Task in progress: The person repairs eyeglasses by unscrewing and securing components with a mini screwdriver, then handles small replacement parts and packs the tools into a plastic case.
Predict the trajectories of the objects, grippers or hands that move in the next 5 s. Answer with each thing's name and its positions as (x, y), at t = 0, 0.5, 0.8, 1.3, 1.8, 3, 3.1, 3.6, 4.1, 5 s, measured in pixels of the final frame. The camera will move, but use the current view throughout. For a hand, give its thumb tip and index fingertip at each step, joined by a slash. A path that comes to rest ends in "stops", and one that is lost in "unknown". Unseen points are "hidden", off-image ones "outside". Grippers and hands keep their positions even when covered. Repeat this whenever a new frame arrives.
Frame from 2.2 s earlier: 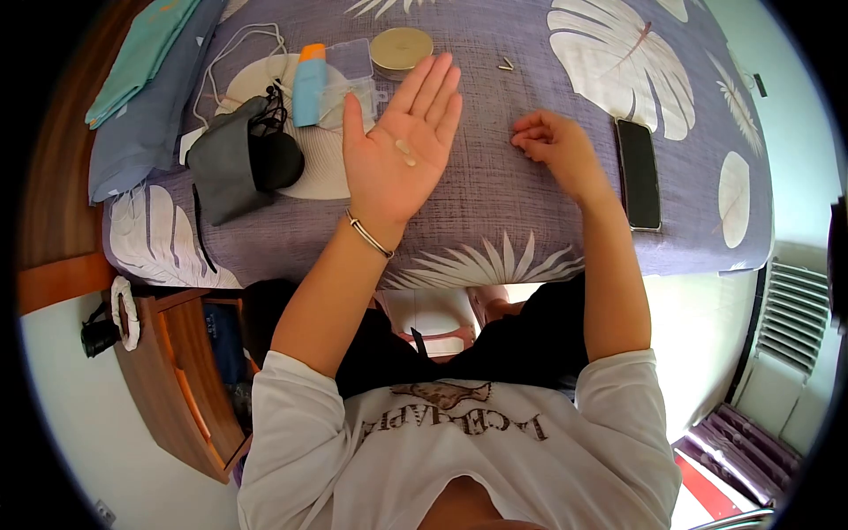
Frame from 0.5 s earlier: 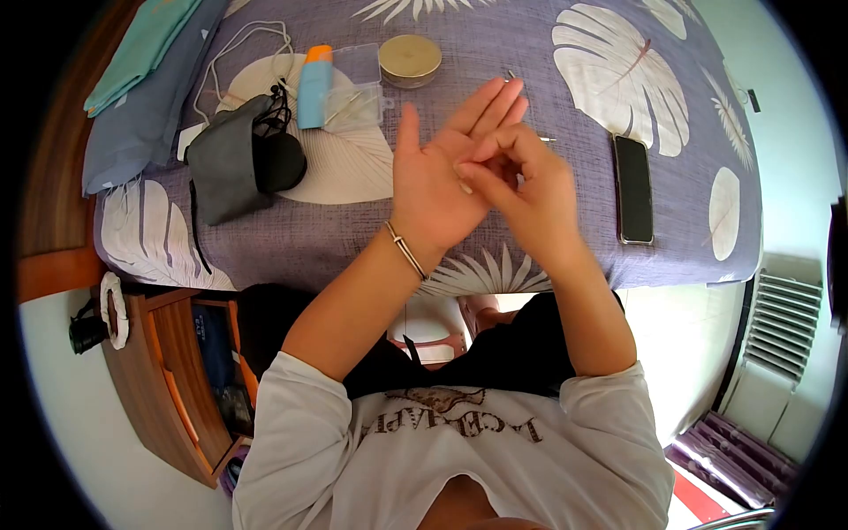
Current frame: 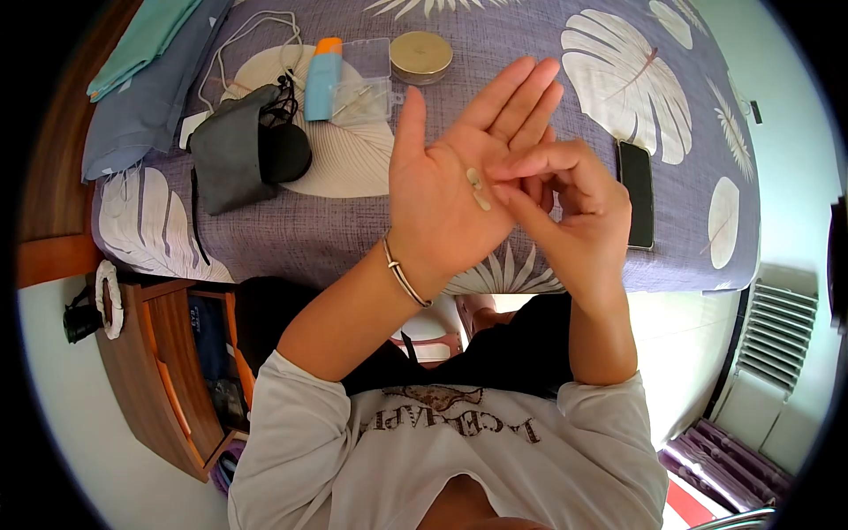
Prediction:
small translucent nose pads: (475, 188) (474, 196) (463, 189) (466, 195) (469, 202) (435, 187) (424, 183) (397, 205) hidden hidden
right hand: (508, 195)/(521, 168) (519, 224)/(532, 160) (522, 222)/(543, 155) (521, 212)/(522, 199) (555, 176)/(554, 166) (566, 182)/(565, 168) (576, 166)/(574, 156) (584, 135)/(578, 133) (563, 155)/(563, 130) (617, 120)/(613, 120)

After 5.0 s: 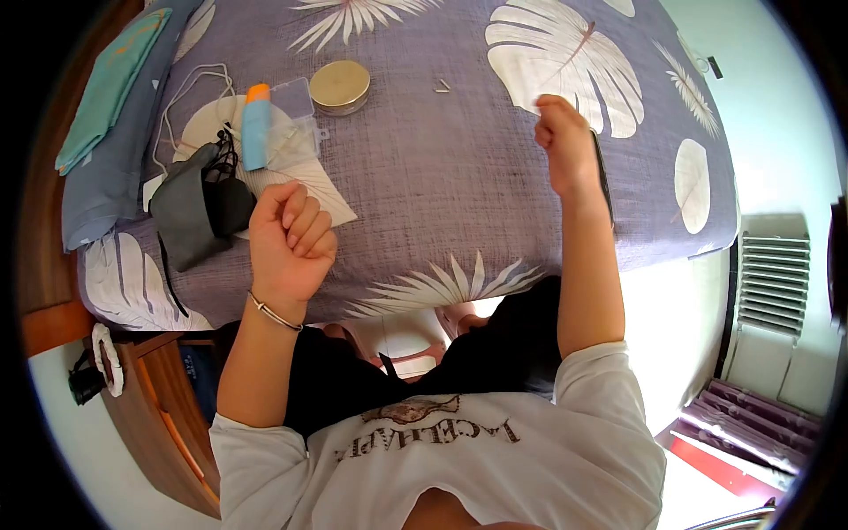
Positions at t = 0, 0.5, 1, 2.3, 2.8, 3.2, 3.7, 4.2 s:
mini silver screwdriver: hidden hidden (413, 104) hidden (365, 198) (371, 205) (364, 217) (353, 203)
small metal screwdriver cap: (445, 85) hidden hidden (382, 180) (385, 185) (388, 190) (399, 197) (378, 185)
left hand: (297, 183)/(286, 221) (262, 172)/(255, 211) (299, 178)/(287, 217) (332, 188)/(336, 224) unknown
right hand: (542, 108)/(539, 108) (440, 96)/(455, 90) (422, 95)/(410, 109) (375, 198)/(371, 170) (381, 209)/(376, 176) (380, 209)/(375, 195) (372, 208)/(383, 215) (377, 191)/(375, 191)

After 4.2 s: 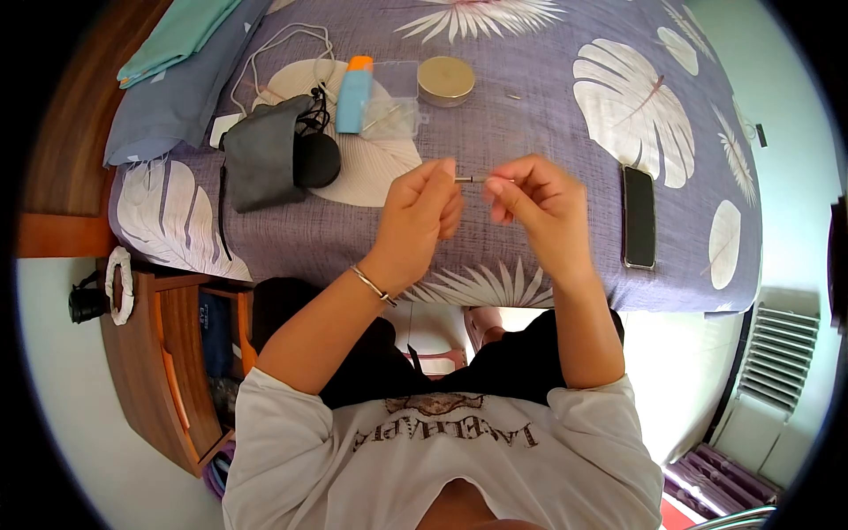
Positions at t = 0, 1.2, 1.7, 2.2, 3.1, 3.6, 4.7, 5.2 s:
mini silver screwdriver: (486, 179) (430, 130) (480, 168) (471, 167) (484, 178) (479, 174) (456, 185) (399, 152)
small metal screwdriver cap: (464, 179) (408, 138) (453, 169) (444, 167) (460, 177) (456, 172) hidden hidden
small metal screwdriver cap: (514, 97) hidden (537, 160) (530, 163) (515, 175) (508, 171) (467, 171) hidden
left hand: (451, 165)/(444, 202) (395, 130)/(387, 169) (438, 156)/(428, 199) (428, 154)/(421, 198) (444, 164)/(438, 205) (444, 162)/(437, 200) (452, 195)/(427, 211) (203, 124)/(211, 159)
right hand: (502, 176)/(497, 177) (519, 116)/(517, 107) (547, 168)/(548, 149) (538, 173)/(540, 153) (525, 175)/(522, 176) (515, 180)/(515, 175) (497, 145)/(479, 158) (401, 125)/(395, 113)

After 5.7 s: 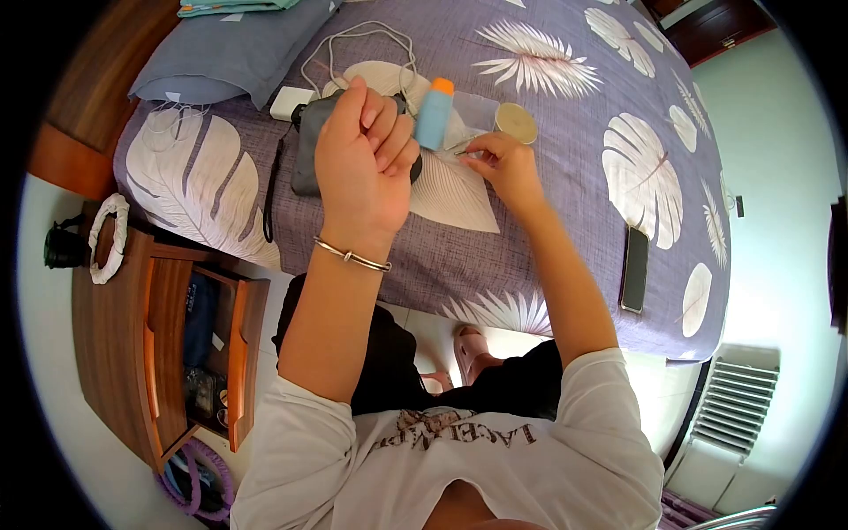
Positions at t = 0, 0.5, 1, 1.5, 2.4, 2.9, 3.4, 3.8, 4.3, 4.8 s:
mini silver screwdriver: (466, 156) (468, 158) (470, 159) (525, 182) (523, 183) (524, 189) hidden hidden hidden hidden
clear plastic case: (464, 138) (464, 138) (472, 151) (522, 174) (522, 175) (520, 177) (516, 179) (515, 181) (524, 183) (526, 182)
left hand: (366, 81)/(367, 123) (362, 82)/(366, 124) (362, 82)/(363, 122) (506, 177)/(489, 193) (509, 164)/(487, 173) (508, 173)/(490, 180) (508, 165)/(492, 178) (512, 182)/(494, 185) (510, 177)/(494, 181) (496, 151)/(473, 173)
right hand: (470, 164)/(477, 151) (495, 125)/(501, 88) (495, 140)/(492, 110) (551, 167)/(543, 145) (535, 186)/(550, 155) (531, 193)/(540, 166) (527, 207)/(525, 186) (533, 213)/(525, 191) (534, 217)/(533, 188) (530, 217)/(560, 175)

